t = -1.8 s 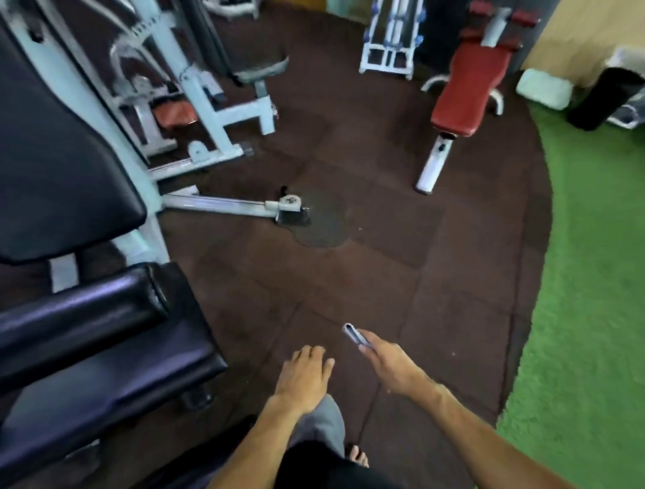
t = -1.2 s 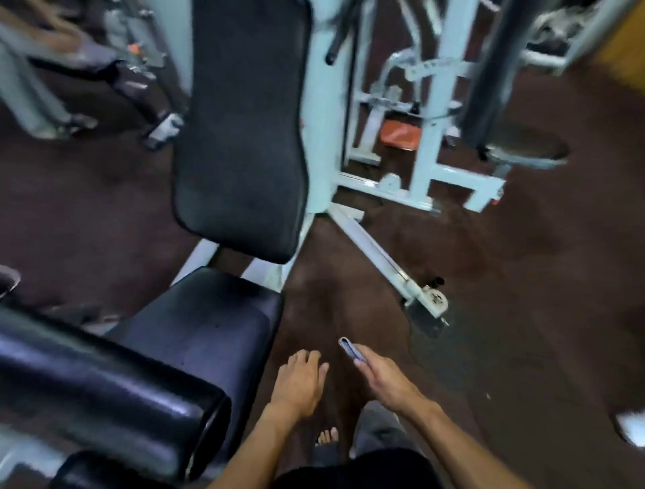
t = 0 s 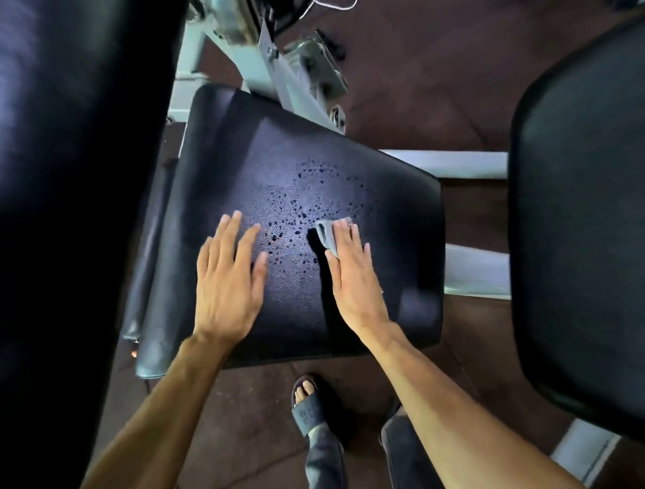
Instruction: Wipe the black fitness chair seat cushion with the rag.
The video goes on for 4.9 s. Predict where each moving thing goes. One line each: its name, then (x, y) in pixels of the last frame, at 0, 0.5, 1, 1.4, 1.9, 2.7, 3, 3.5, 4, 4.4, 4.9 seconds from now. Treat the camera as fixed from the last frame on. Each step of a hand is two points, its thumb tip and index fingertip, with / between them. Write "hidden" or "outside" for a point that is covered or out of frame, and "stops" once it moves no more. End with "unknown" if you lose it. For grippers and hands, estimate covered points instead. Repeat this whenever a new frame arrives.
gray folded rag: (331, 237) (359, 199) (355, 204) (326, 305) (295, 258) (422, 248) (352, 195) (416, 189) (419, 241) (312, 285) (268, 238)
left hand: (261, 255)/(252, 230) (248, 252)/(229, 219) (247, 250)/(225, 219) (235, 247)/(215, 217) (242, 247)/(224, 218) (249, 251)/(226, 220) (249, 251)/(226, 220) (250, 251)/(226, 218) (248, 250)/(226, 220) (244, 249)/(226, 218) (231, 245)/(215, 214)
right hand: (331, 252)/(337, 221) (348, 199)/(368, 177) (350, 213)/(359, 185) (323, 325)/(311, 293) (288, 281)/(285, 246) (413, 256)/(428, 235) (343, 202)/(355, 176) (410, 178)/(425, 171) (409, 242)/(424, 226) (307, 307)/(303, 273) (264, 257)/(260, 222)

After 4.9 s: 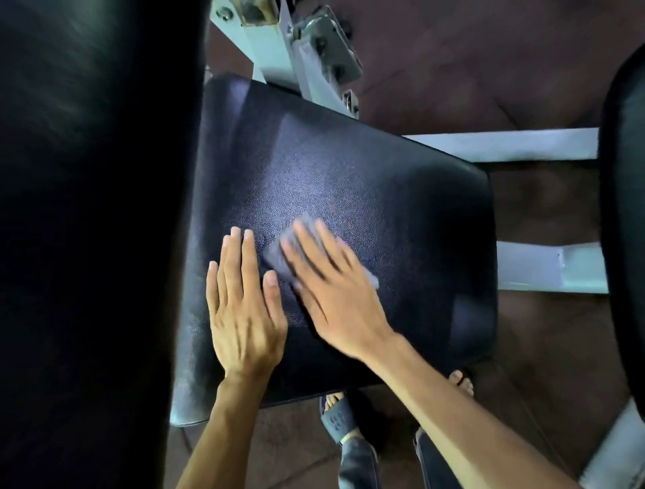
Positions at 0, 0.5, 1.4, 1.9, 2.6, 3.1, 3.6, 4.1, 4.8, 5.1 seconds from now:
gray folded rag: (304, 257) (329, 241) (308, 227) (303, 294) (335, 179) (351, 267) (351, 264) (365, 279) outside hidden
left hand: (264, 271)/(241, 234) (270, 273)/(248, 237) (341, 259)/(312, 222) (330, 332)/(304, 293) (357, 208)/(337, 169) (377, 296)/(353, 258) (259, 313)/(231, 276) (309, 354)/(286, 306) outside unknown
right hand: (302, 280)/(293, 239) (324, 266)/(323, 226) (409, 284)/(420, 246) (411, 287)/(422, 249) (412, 285)/(421, 248) (414, 286)/(421, 247) (323, 285)/(353, 240) (374, 300)/(380, 258) outside unknown

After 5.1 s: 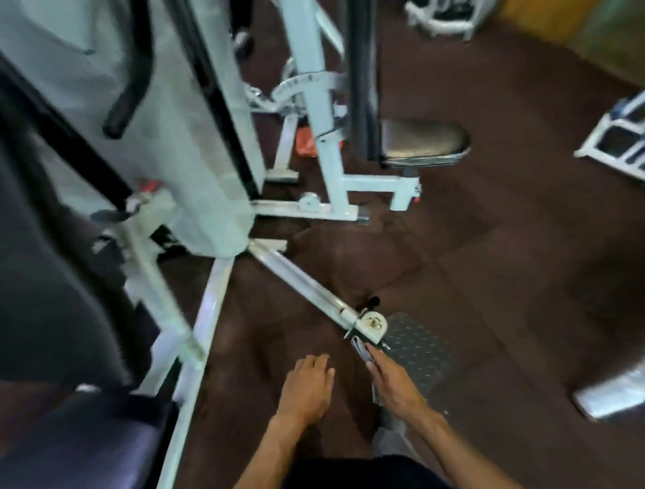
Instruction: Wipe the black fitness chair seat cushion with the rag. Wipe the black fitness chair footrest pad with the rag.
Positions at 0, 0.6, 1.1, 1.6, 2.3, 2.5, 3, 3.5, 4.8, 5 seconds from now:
gray folded rag: (363, 352) (536, 252) (492, 151) (443, 119) (425, 121) (432, 143) (422, 141) (417, 140) (419, 130) (409, 127)
left hand: (332, 366)/(328, 351) (504, 252)/(492, 246) (467, 151)/(457, 150) (411, 129)/(402, 127) (399, 132)/(390, 128) (398, 131)/(390, 128) (397, 131)/(389, 127) (396, 132)/(388, 128) (421, 127)/(408, 123) (423, 129)/(413, 120)
right hand: (367, 361)/(364, 343) (543, 252)/(535, 243) (496, 151)/(491, 146) (444, 123)/(443, 114) (422, 125)/(420, 117) (438, 151)/(429, 140) (425, 149)/(418, 138) (420, 149)/(414, 138) (445, 130)/(446, 122) (444, 129)/(445, 120)

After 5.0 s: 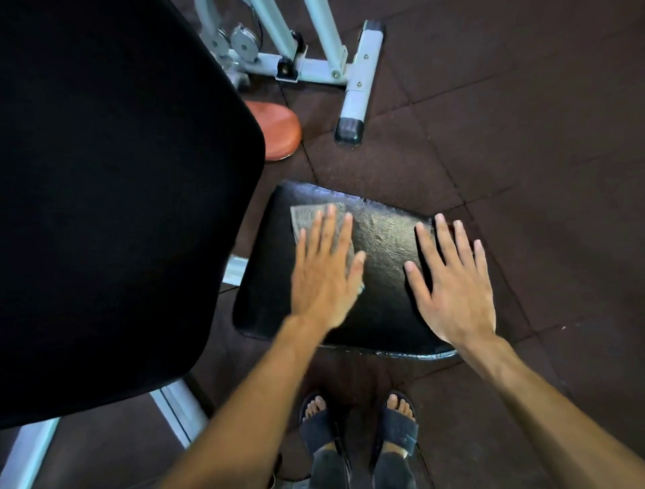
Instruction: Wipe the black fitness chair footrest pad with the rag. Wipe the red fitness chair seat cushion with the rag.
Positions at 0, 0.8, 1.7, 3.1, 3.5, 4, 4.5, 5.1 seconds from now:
gray folded rag: (322, 240) (280, 228) (367, 265) (411, 304) outside hidden hidden outside
left hand: (355, 253)/(340, 215) (294, 233)/(285, 199) (398, 282)/(386, 241) (343, 286)/(328, 252) outside/(601, 434) unknown
right hand: (413, 265)/(427, 228) (415, 265)/(426, 228) (425, 269)/(434, 233) (422, 329)/(417, 285) outside unknown

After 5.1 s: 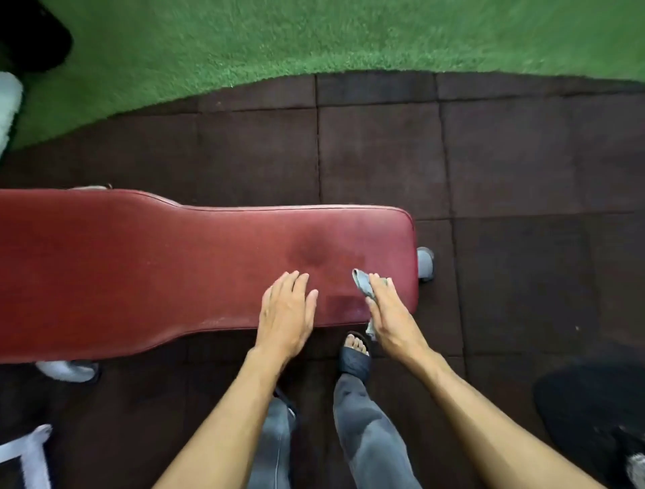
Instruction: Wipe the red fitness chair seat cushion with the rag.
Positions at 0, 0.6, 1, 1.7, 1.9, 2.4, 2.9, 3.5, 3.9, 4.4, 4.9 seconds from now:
gray folded rag: (367, 290) (319, 285) (319, 250) (384, 260) (325, 234) (330, 283) (269, 282) (269, 288) (226, 287) (198, 290) (200, 289)
left hand: (313, 295)/(303, 277) (279, 261)/(276, 237) (279, 259)/(277, 236) (278, 260)/(276, 237) (278, 259)/(277, 237) (343, 288)/(333, 261) (285, 280)/(267, 254) (290, 290)/(277, 262) (245, 286)/(232, 259) (212, 292)/(202, 264) (217, 293)/(212, 264)
right hand: (369, 301)/(371, 277) (316, 300)/(318, 276) (310, 263)/(315, 238) (376, 268)/(384, 242) (321, 244)/(327, 219) (362, 257)/(368, 233) (359, 258)/(368, 234) (314, 250)/(318, 228) (268, 261)/(273, 236) (267, 261)/(282, 235) (246, 260)/(265, 233)

